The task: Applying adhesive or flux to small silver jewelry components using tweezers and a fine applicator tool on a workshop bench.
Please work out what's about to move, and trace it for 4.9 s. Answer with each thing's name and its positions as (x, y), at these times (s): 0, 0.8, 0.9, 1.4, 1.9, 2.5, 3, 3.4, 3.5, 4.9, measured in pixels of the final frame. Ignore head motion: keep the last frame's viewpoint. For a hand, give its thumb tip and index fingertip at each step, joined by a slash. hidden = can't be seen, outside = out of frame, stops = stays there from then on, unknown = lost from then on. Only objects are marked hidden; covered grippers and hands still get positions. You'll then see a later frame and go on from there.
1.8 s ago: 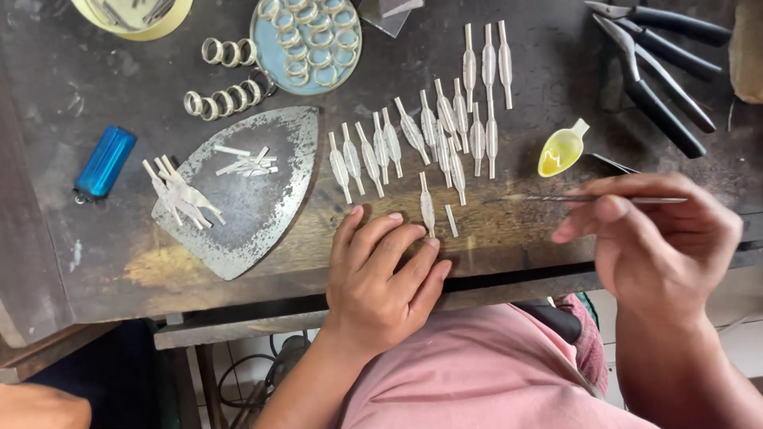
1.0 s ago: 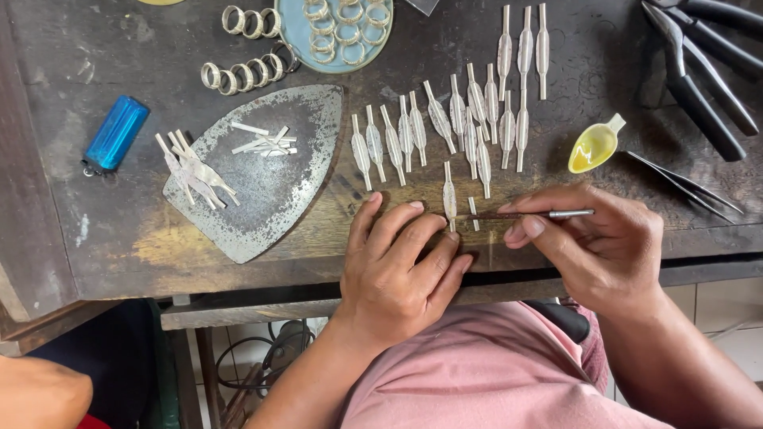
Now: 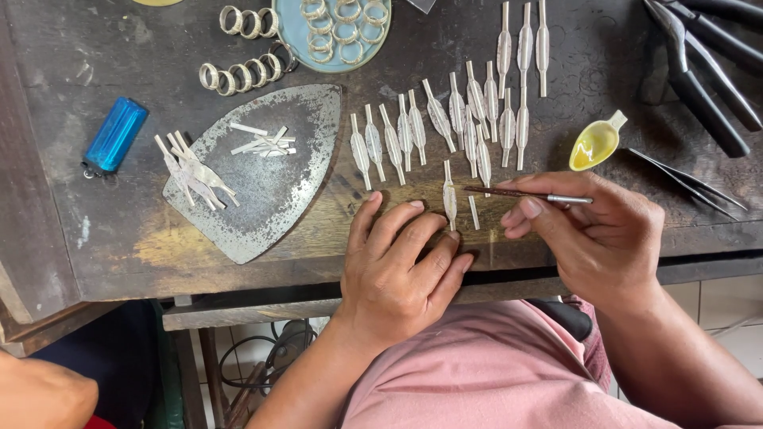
thin brush: (522, 193) (525, 201) (526, 206) (526, 212) (526, 214) (532, 202) (516, 230) (497, 269) (490, 266) (409, 228)
black tweezers: (687, 181) (687, 181) (687, 181) (687, 181) (687, 181) (687, 181) (687, 181) (687, 181) (687, 181) (570, 268)
left hand: (470, 250)/(452, 244) (470, 250)/(451, 243) (470, 251)/(452, 243) (469, 252)/(453, 241) (468, 252)/(454, 241) (462, 253)/(449, 247) (467, 283)/(460, 269) (506, 307)/(508, 257) (482, 285)/(485, 245) (418, 230)/(422, 234)
right hand: (522, 203)/(525, 189) (521, 209)/(520, 195) (521, 213)/(519, 200) (525, 215)/(522, 205) (525, 216)/(521, 207) (536, 212)/(535, 198) (544, 274)/(522, 242) (524, 318)/(493, 291) (517, 339)/(500, 302) (542, 251)/(539, 236)

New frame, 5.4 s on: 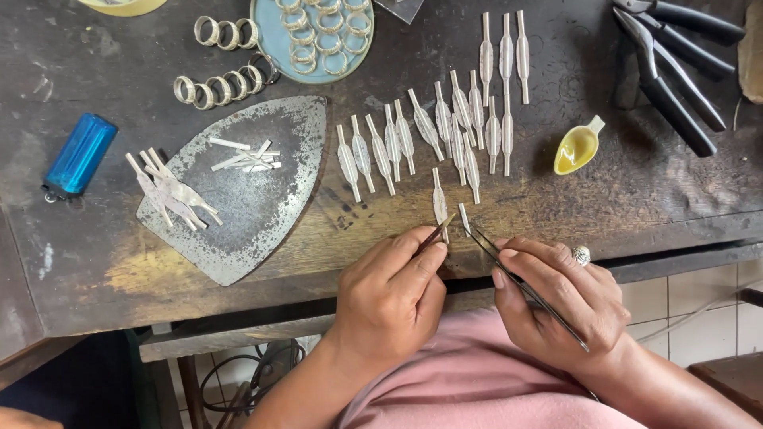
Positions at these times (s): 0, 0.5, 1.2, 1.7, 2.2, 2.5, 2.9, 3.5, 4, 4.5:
thin brush: (422, 245) (418, 245) (412, 248) (412, 245) (410, 245) (409, 245) (411, 240) (535, 256) (625, 148) (603, 138)
black tweezers: (529, 291) (536, 283) (529, 282) (538, 270) (504, 264) (513, 263) (616, 234) (581, 298) (601, 257) (621, 215)
small narrow silver strip: (464, 218) (464, 218) (461, 218) (461, 214) (443, 206) (443, 206) hidden hidden hidden hidden
left hand: (428, 261)/(443, 246) (423, 263)/(441, 246) (422, 264)/(437, 247) (421, 261)/(437, 248) (417, 263)/(435, 248) (415, 261)/(435, 247) (415, 265)/(447, 246) (561, 302)/(577, 227) (472, 269)/(460, 247) (478, 282)/(458, 260)
right hand: (502, 267)/(505, 253) (507, 258)/(511, 252) (501, 256)/(505, 250) (500, 247)/(511, 237) (476, 242)/(484, 236) (481, 241)/(492, 231) (570, 223)/(575, 214) (540, 303)/(529, 290) (615, 178)/(648, 197) (636, 216)/(579, 237)

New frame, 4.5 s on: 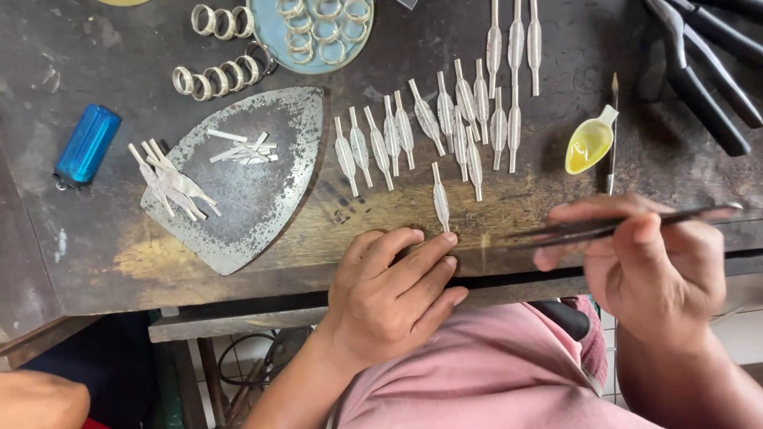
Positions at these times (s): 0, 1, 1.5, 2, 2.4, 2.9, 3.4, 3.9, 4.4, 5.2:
black tweezers: (620, 225) (549, 229) (535, 207) (535, 207) (556, 222) (553, 234) (548, 234) (549, 234) (546, 218) (540, 220)
left hand: (467, 288)/(449, 263) (461, 274)/(447, 260) (461, 271)/(447, 259) (461, 271)/(447, 260) (459, 271)/(448, 260) (460, 270)/(447, 258) (461, 270)/(447, 259) (459, 270)/(449, 259) (468, 275)/(443, 254) (475, 268)/(433, 259)
right hand: (636, 228)/(577, 245) (494, 227)/(500, 214) (481, 203)/(488, 186) (480, 200)/(489, 188) (496, 216)/(501, 203) (496, 228)/(502, 219) (494, 227)/(498, 219) (495, 228)/(498, 219) (495, 211)/(500, 199) (486, 212)/(491, 202)

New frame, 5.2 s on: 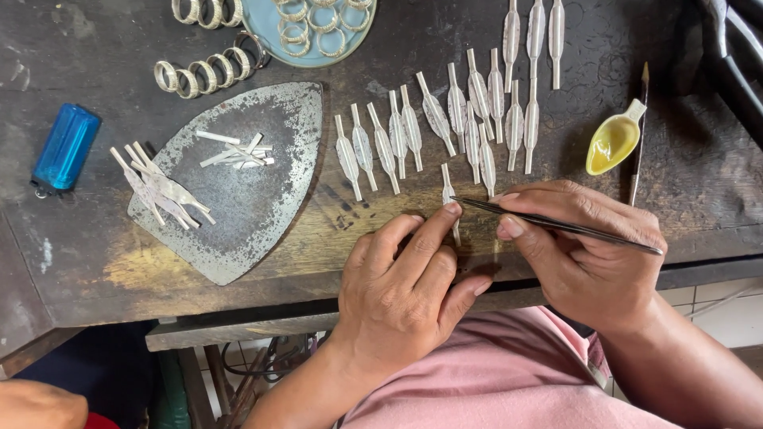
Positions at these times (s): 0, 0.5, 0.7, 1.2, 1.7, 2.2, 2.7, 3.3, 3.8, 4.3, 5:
black tweezers: (560, 225) (558, 223) (555, 224) (553, 223) (555, 223) (564, 223) (567, 244) (562, 241) (570, 231) (572, 244) (566, 243)
left hand: (488, 278)/(442, 264) (491, 278)/(448, 257) (487, 282)/(449, 257) (489, 282)/(447, 265) (490, 283)/(446, 264) (461, 307)/(432, 291) (476, 316)/(447, 286) (479, 312)/(455, 280) (482, 315)/(461, 279) (481, 299)/(458, 271) (479, 297)/(458, 272)
right hand: (501, 215)/(506, 205) (500, 214)/(506, 204) (501, 213)/(505, 204) (501, 212)/(503, 202) (501, 211)/(503, 202) (505, 217)/(514, 203) (508, 241)/(514, 226) (507, 234)/(510, 225) (510, 226)/(516, 210) (509, 237)/(512, 226) (507, 236)/(510, 226)

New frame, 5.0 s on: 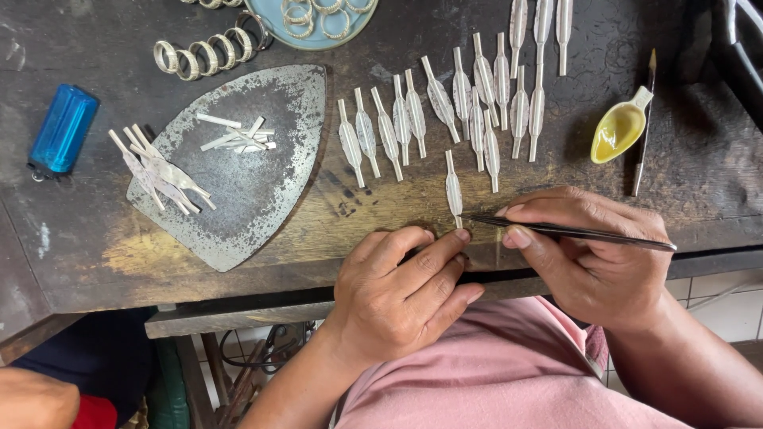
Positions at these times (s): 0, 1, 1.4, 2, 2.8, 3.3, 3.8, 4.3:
black tweezers: (570, 232) (576, 218) (563, 210) (562, 212) (573, 224) (565, 228) (567, 215) (578, 224)
left hand: (482, 286)/(461, 261) (484, 282)/(449, 260) (488, 271)/(446, 259) (487, 265)/(447, 255) (467, 301)/(427, 293) (482, 309)/(432, 297) (493, 320)/(447, 305) (439, 306)/(426, 307)
right hand: (510, 226)/(513, 216) (516, 207)/(521, 196) (506, 202)/(511, 189) (504, 203)/(509, 192) (515, 218)/(516, 207) (513, 220)/(512, 212) (520, 214)/(521, 200) (545, 229)/(531, 207)

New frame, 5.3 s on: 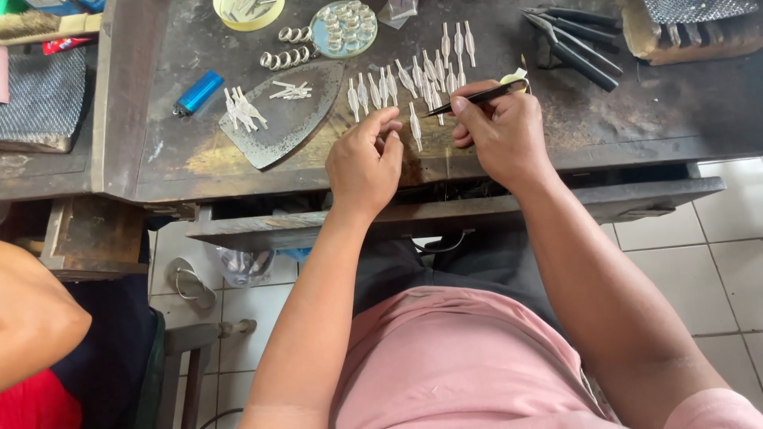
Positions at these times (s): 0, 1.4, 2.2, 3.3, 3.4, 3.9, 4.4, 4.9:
black tweezers: (477, 99) (487, 110) (483, 109) (495, 100) stops
tapered silver ring blank: (415, 126) (416, 120) (415, 117) (408, 112) (408, 110) (402, 98) stops
left hand: (392, 138)/(397, 111) (401, 134)/(401, 90) (399, 128)/(398, 93) (423, 130)/(417, 124) (423, 131)/(417, 122) (417, 128)/(411, 111) stops
right hand: (454, 101)/(451, 107) (456, 120)/(456, 114) (455, 115)/(457, 109) (470, 101)/(469, 107) stops

